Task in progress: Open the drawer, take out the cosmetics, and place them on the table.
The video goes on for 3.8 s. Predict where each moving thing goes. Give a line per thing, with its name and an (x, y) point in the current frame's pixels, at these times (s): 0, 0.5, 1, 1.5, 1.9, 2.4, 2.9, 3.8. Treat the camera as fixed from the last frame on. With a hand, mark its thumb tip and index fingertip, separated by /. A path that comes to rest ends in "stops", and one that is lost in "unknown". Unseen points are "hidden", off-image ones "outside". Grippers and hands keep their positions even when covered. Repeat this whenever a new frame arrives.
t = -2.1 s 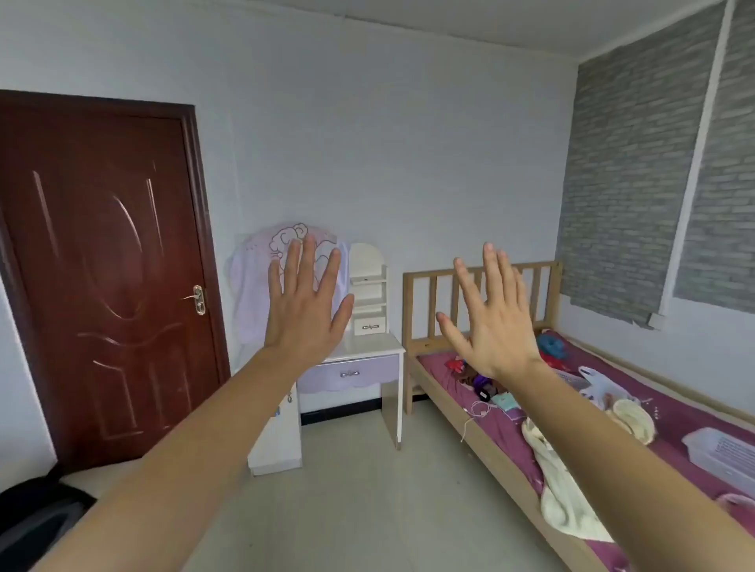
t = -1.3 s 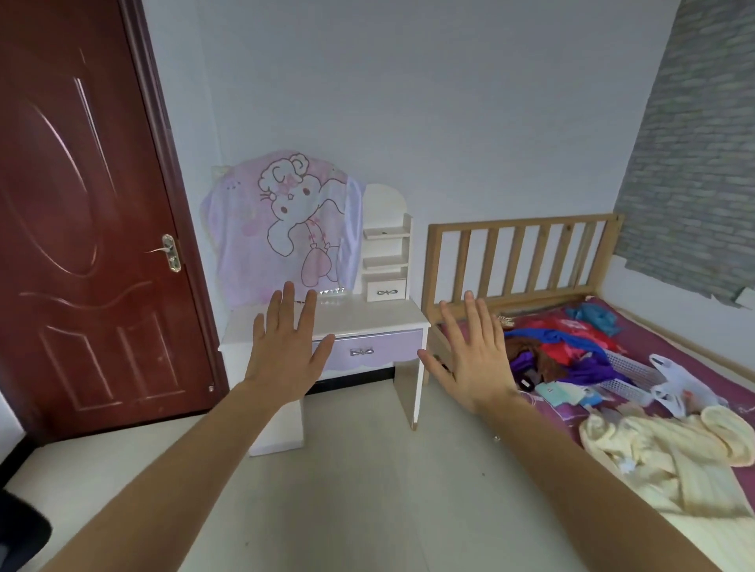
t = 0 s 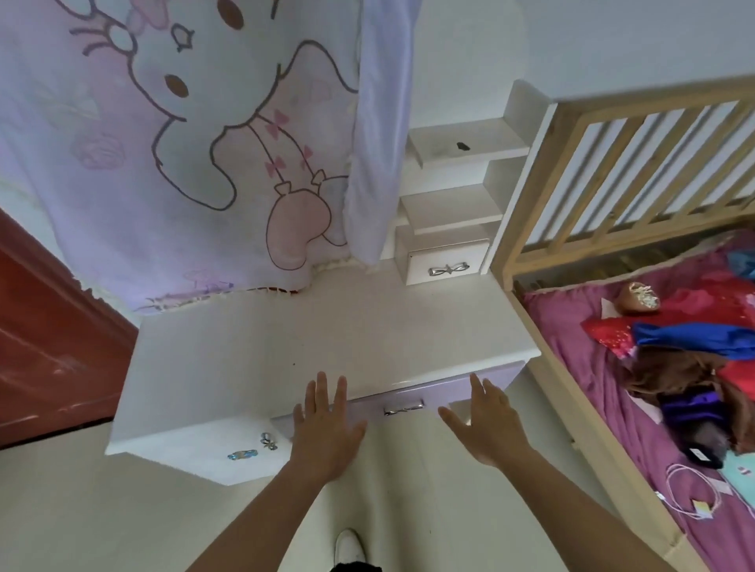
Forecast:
wooden drawer with lilac front: (401, 403) (401, 403) (410, 394) (416, 405) (420, 418) (426, 427) (430, 432) (409, 437)
slim silver cosmetic pen: hidden hidden hidden hidden (377, 386) (377, 386) (377, 386) (361, 420)
left hand: (367, 412)/(339, 373) (361, 428)/(346, 388) (374, 424)/(347, 385) (363, 433)/(345, 388) (366, 456)/(359, 449) (371, 482)/(366, 478) (372, 500)/(371, 490) (362, 483)/(351, 428)
right hand: (442, 405)/(477, 371) (403, 408)/(421, 407) (407, 412)/(403, 409) (412, 429)/(407, 428) (419, 449)/(416, 451) (424, 472)/(421, 469) (428, 485)/(425, 478) (410, 440)/(429, 407)

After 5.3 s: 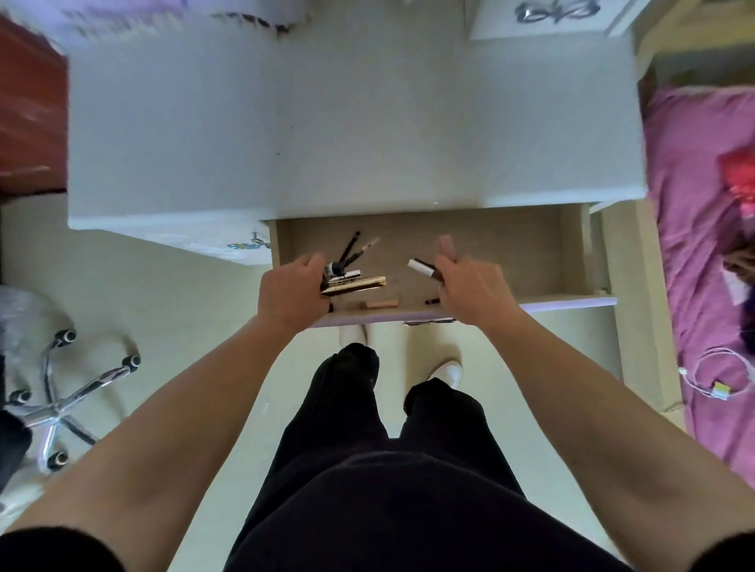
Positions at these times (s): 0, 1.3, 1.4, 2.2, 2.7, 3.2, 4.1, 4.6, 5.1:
gold mascara tube: (356, 284) (298, 53) (298, 39) (294, 63) stops
slim silver cosmetic pen: (344, 276) (215, 96) (218, 89) (236, 107) stops
long black makeup pencil: (354, 255) hidden hidden (195, 121) stops
small white bottle with black cap: (313, 273) (313, 273) (313, 273) (313, 273) (326, 300) (355, 292) (365, 261) (381, 262) (284, 152)
dark red lip gloss with white cap: (422, 269) (358, 125) stops
black eyeliner pen: (429, 267) (361, 116) (371, 126) stops
frosted pink lip gloss: (446, 246) (362, 84) stops
peach concealer tube: (380, 304) (380, 304) (380, 304) (380, 304) (380, 304) (378, 300) (375, 262) (387, 264) (277, 125)
black makeup pencil: (349, 246) (349, 246) (349, 246) (349, 246) (349, 246) (349, 246) (349, 246) (391, 247) (297, 115)
thin black makeup pencil: (433, 301) (433, 301) (433, 301) (433, 301) (427, 296) (412, 303) (413, 297) (418, 295) (359, 133)
left hand: (316, 295)/(315, 276) (292, 51)/(270, 13) (294, 24)/outside (311, 198)/(304, 169) (328, 300)/(321, 301) (360, 298)/(359, 291) (383, 271)/(365, 267) (397, 269)/(378, 269) (298, 147)/(288, 145)
right hand: (445, 278)/(443, 267) (357, 139)/(359, 97) (359, 142)/(376, 103) (434, 236)/(445, 231) (433, 291)/(444, 290) (404, 291)/(429, 304) (403, 277)/(434, 301) (411, 274)/(421, 295) (388, 136)/(392, 181)

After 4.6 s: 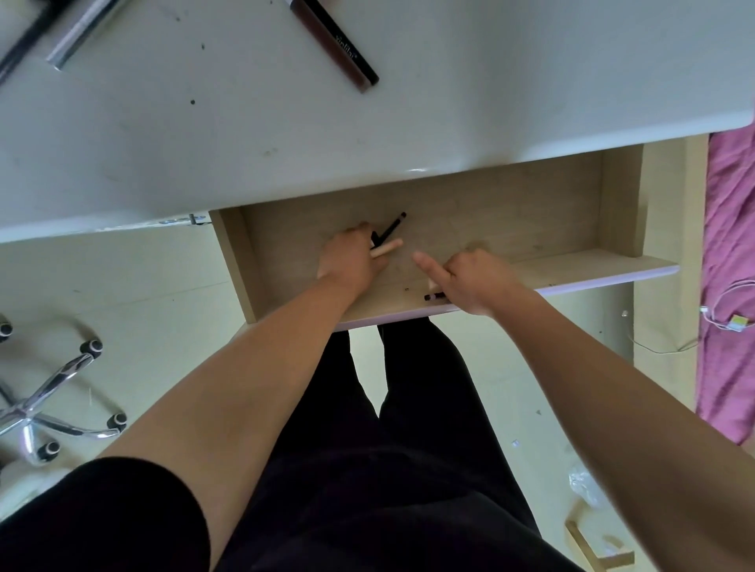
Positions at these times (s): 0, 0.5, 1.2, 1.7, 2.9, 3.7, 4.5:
small white bottle with black cap: (374, 238) (204, 113) outside (144, 2) stops
peach concealer tube: (386, 248) (208, 119) outside (198, 52) stops
black makeup pencil: (390, 229) (232, 62) outside outside stops
thin black makeup pencil: (435, 296) (384, 128) outside outside stops
left hand: (397, 247)/(371, 247) (225, 104)/(207, 95) outside outside outside (205, 85)/(202, 82) (374, 317)/(390, 279)
right hand: (420, 260)/(430, 277) (390, 72)/(398, 152) outside outside (218, 7)/(268, 72) (394, 36)/(407, 50) (507, 269)/(578, 238)

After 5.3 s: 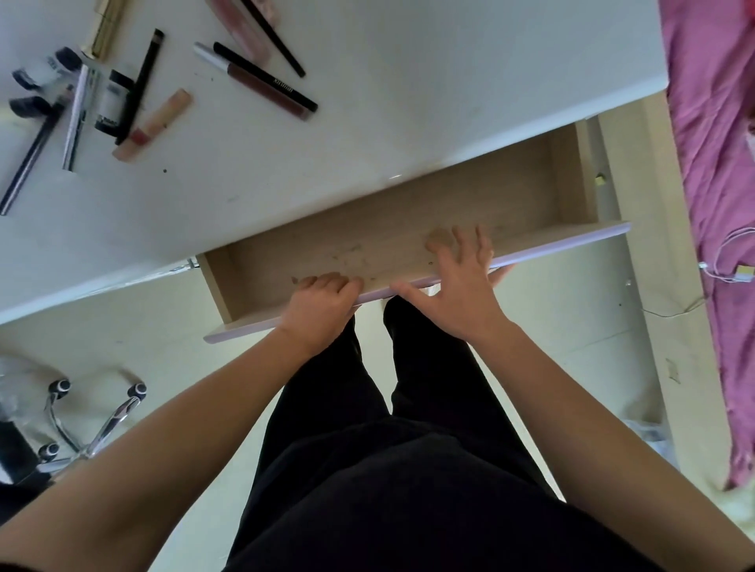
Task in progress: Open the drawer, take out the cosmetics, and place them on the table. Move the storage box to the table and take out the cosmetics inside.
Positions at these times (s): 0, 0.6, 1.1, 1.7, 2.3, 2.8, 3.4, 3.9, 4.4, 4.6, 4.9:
wooden drawer with lilac front: (413, 230) (427, 238) (420, 234) (412, 189) (388, 200) stops
left hand: (350, 306)/(347, 293) (370, 324)/(365, 313) (362, 307)/(359, 259) (343, 209)/(302, 145) unknown
right hand: (394, 282)/(424, 247) (500, 255)/(481, 266) (486, 236)/(444, 246) (457, 131)/(419, 146) unknown

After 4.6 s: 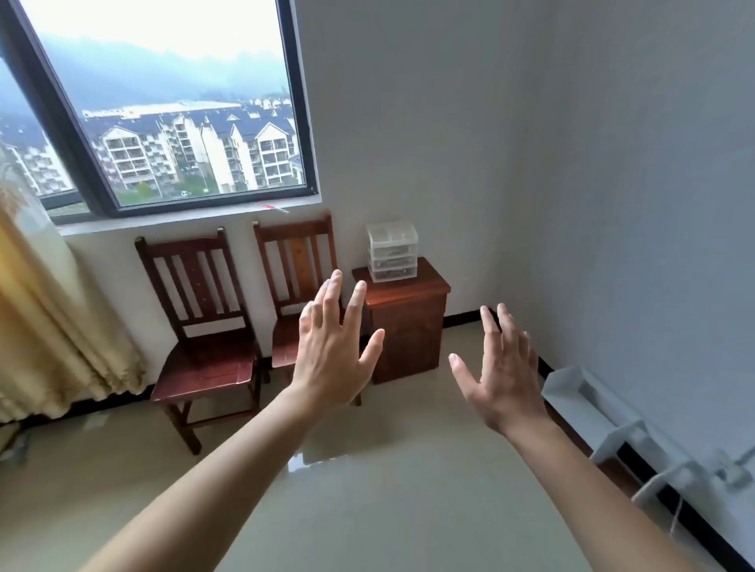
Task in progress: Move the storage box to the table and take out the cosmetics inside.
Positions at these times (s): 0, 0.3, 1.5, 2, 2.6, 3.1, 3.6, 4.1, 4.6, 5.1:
white plastic storage box: (392, 250) (392, 250) (392, 250) (389, 249) (377, 242) (312, 219) (257, 321) outside hidden hidden
small clear plastic drawer: hidden hidden (394, 234) (390, 242) (386, 251) (336, 235) (295, 345) outside hidden hidden
left hand: (379, 331)/(358, 286) (402, 247)/(386, 217) (366, 221)/(358, 236) (377, 254)/(379, 251) (360, 244)/(364, 244) (313, 239)/(308, 232) (319, 366)/(291, 350) outside unknown
right hand: (455, 356)/(485, 309) (454, 267)/(477, 238) (411, 214)/(421, 231) (412, 244)/(404, 244) (398, 235)/(392, 241) (336, 208)/(324, 212) (250, 284)/(236, 299) outside unknown

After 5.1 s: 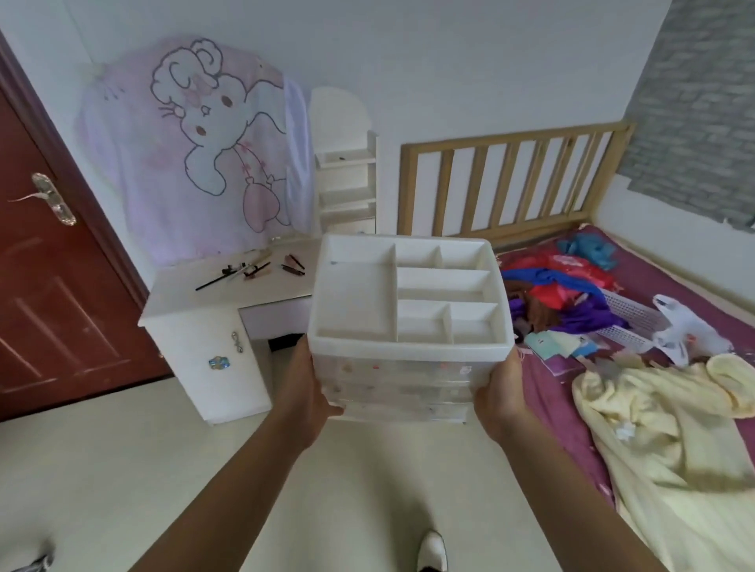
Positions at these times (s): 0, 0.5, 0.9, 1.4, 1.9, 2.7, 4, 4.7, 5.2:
white plastic storage box: (408, 321) (382, 216) (352, 213) (357, 225) (356, 226) (356, 217) stops
small clear plastic drawer: (403, 372) (383, 244) (353, 232) (359, 243) (356, 238) (352, 229) (360, 229) stops
left hand: (320, 335)/(352, 339) (332, 226)/(351, 231) (316, 218)/(331, 225) (331, 234)/(335, 230) (340, 244)/(336, 238) (337, 230)/(339, 220) (344, 234)/(339, 214) (345, 237)/(342, 232) (342, 238)/(342, 232)
right hand: (485, 332)/(461, 321) (431, 213)/(412, 213) (385, 205)/(373, 212) (387, 231)/(380, 227) (383, 231)/(378, 223) (365, 221)/(366, 225) (368, 229)/(388, 217) (371, 236)/(378, 228) (368, 233)/(377, 222)

